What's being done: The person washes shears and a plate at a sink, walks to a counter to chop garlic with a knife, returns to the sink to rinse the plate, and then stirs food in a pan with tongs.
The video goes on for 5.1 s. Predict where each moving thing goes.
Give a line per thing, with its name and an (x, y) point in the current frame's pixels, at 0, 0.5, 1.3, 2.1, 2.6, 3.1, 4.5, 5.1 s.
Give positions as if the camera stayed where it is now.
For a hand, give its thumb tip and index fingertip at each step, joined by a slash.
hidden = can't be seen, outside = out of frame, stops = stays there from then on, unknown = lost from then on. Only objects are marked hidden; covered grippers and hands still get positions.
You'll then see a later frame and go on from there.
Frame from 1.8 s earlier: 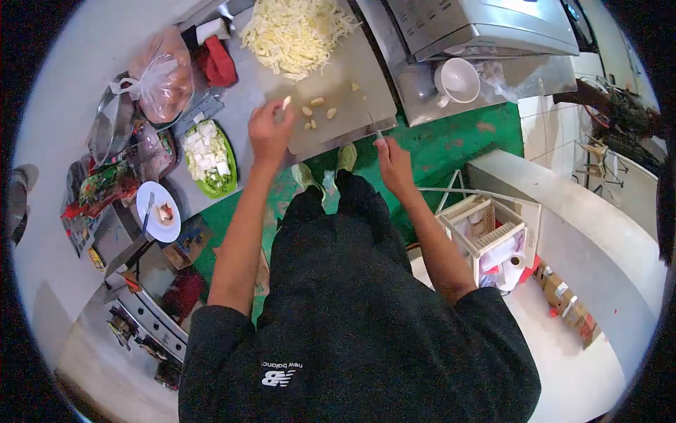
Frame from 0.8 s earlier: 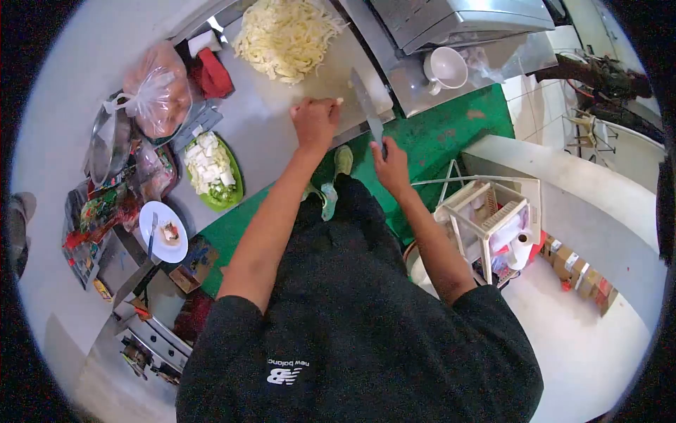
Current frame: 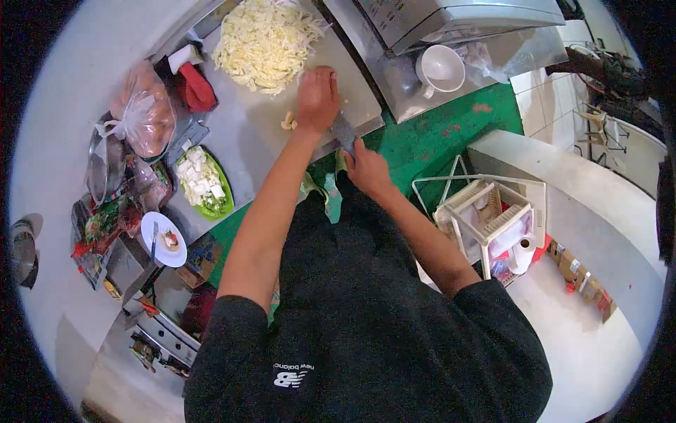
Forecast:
kitchen knife: (342, 129) (342, 131) (342, 133) (344, 135) (344, 130) (356, 123) (339, 118) (333, 114)
left hand: (333, 76)/(331, 69) (334, 69)/(330, 51) (346, 68)/(330, 47) (349, 67)/(330, 43) (344, 68)/(324, 45) (313, 127)/(308, 113) (333, 121)/(332, 116) (331, 122)/(333, 116)
right hand: (344, 149)/(357, 145) (345, 150)/(358, 149) (343, 150)/(357, 150) (345, 149)/(358, 150) (345, 148)/(360, 146) (359, 135)/(363, 150) (360, 136)/(372, 142) (350, 129)/(362, 140)

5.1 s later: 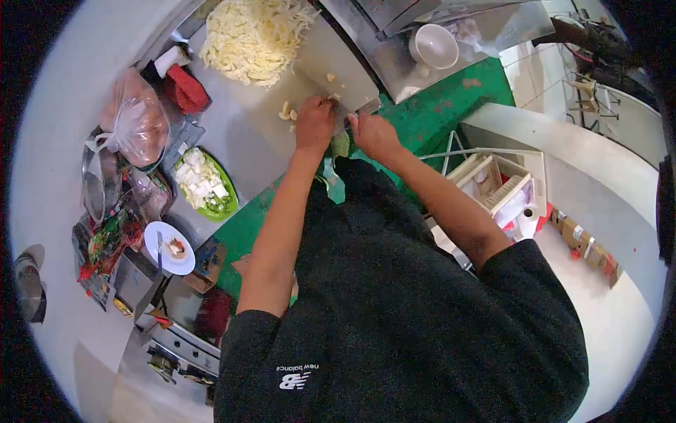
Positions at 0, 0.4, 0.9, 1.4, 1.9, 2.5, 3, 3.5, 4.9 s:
left hand: (330, 108)/(331, 102) (328, 106)/(330, 103) (329, 108)/(329, 105) (329, 107)/(329, 105) (326, 107)/(328, 102) (324, 102)/(320, 100) stops
right hand: (351, 113)/(363, 123) (347, 110)/(359, 119) (342, 109)/(353, 119) (340, 108)/(351, 117) (338, 107)/(348, 115) (336, 106)/(347, 115) (336, 112)/(345, 117) (336, 109)/(346, 117) (345, 113)/(357, 117)

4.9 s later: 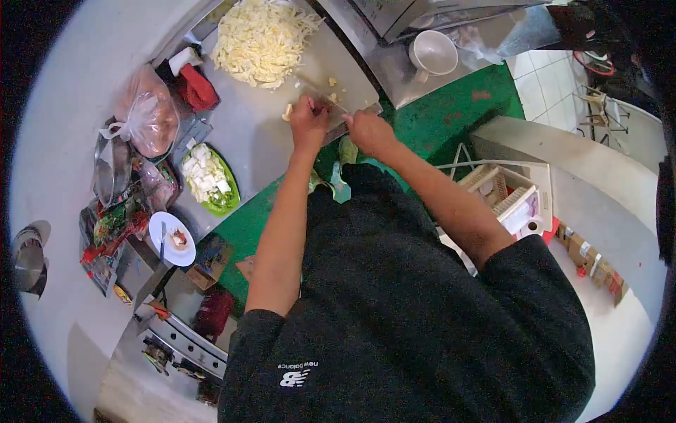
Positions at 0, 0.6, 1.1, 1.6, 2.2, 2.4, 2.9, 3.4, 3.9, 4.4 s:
kitchen knife: (327, 99) (328, 91) (340, 89) (324, 106) (344, 95) (350, 97) (340, 104) (324, 112) (334, 122) (340, 120)
peeled garlic clove: hidden hidden hidden (294, 107) (302, 105) (304, 104) (310, 102) hidden hidden hidden
left hand: (324, 103)/(315, 104) (338, 102)/(324, 99) (287, 106)/(280, 101) (295, 108)/(291, 105) (338, 127)/(350, 92) (329, 111)/(339, 75) (312, 107)/(306, 100) (303, 93)/(293, 86) (342, 58)/(323, 36) (344, 60)/(323, 36)
right hand: (343, 116)/(357, 121) (348, 105)/(355, 108) (359, 109)/(374, 109) (347, 116)/(358, 130) (358, 109)/(369, 103) (366, 111)/(379, 106) (368, 118)/(378, 125) (348, 121)/(361, 122) (343, 123)/(357, 124) (342, 124)/(357, 127)

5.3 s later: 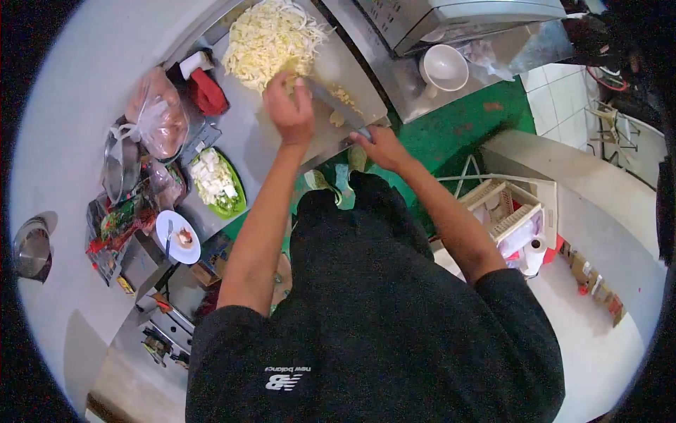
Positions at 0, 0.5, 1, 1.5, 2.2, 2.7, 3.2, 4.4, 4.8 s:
kitchen knife: (340, 108) (347, 112) (337, 118) (337, 113) (334, 114) (329, 108) stops
left hand: (307, 81)/(293, 69) (339, 123)/(335, 114) (332, 122)/(334, 116) (335, 122)/(335, 115) (330, 126)/(333, 118) stops
right hand: (352, 135)/(367, 135) (361, 127)/(366, 135) (353, 129)/(362, 135) (353, 125)/(364, 134) (346, 122)/(359, 131) (345, 123)/(352, 126) (341, 124)/(353, 133) stops

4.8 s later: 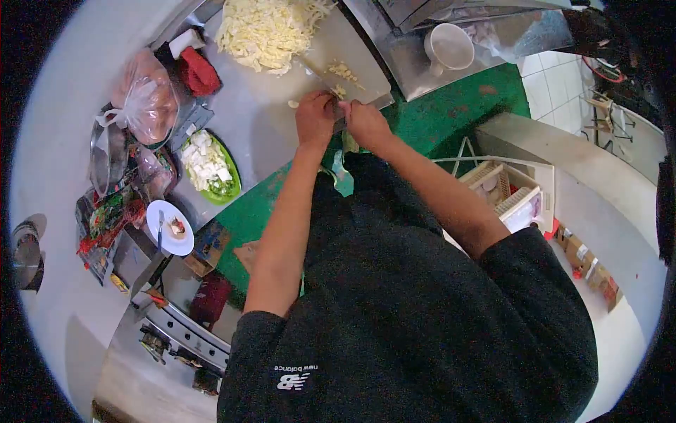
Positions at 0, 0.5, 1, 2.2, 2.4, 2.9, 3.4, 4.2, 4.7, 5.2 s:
kitchen knife: (328, 87) (328, 84) (327, 88) (326, 89) (328, 85) (337, 89) (337, 81) (356, 91) (377, 88) (378, 81)
left hand: (329, 99)/(331, 94) (329, 96)/(330, 93) (327, 96)/(318, 93) (324, 95)/(317, 93) (314, 99)/(310, 92) (330, 108)/(322, 98) (336, 90)/(333, 87) (329, 93)/(346, 59) (339, 104)/(361, 70) (333, 110)/(335, 67)
right hand: (343, 100)/(353, 110) (343, 100)/(350, 104) (345, 108)/(351, 109) (342, 102)/(354, 112) (341, 101)/(352, 108) (350, 97)/(366, 109) (356, 94)/(368, 100) (369, 111)/(385, 106) (391, 110)/(411, 111) (401, 99)/(410, 110)

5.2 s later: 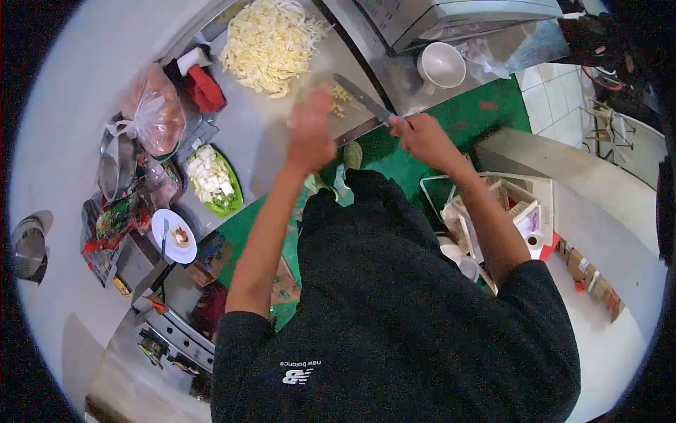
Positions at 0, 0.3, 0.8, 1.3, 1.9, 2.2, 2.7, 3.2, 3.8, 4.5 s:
kitchen knife: (369, 103) (360, 107) (337, 123) (350, 108) (331, 123) (336, 119) (330, 136) (337, 131) (336, 129) (337, 115)
peeled garlic clove: hidden (290, 123) (289, 123) (303, 120) hidden hidden hidden hidden hidden (315, 116)
left hand: (327, 130)/(329, 89) (343, 133)/(347, 98) (291, 128)/(282, 116) (301, 125)/(303, 114) (290, 94)/(282, 87) (321, 77)/(315, 65) (342, 83)/(337, 59) (342, 79)/(331, 54) (343, 81)/(331, 56) (293, 122)/(290, 115)
right hand: (390, 119)/(401, 130) (379, 115)/(378, 138) (363, 138)/(371, 146) (370, 121)/(380, 123) (347, 134)/(359, 125) (343, 132)/(354, 122) (335, 141)/(356, 140) (338, 131)/(365, 144) (339, 130)/(367, 142) (353, 128)/(353, 134)

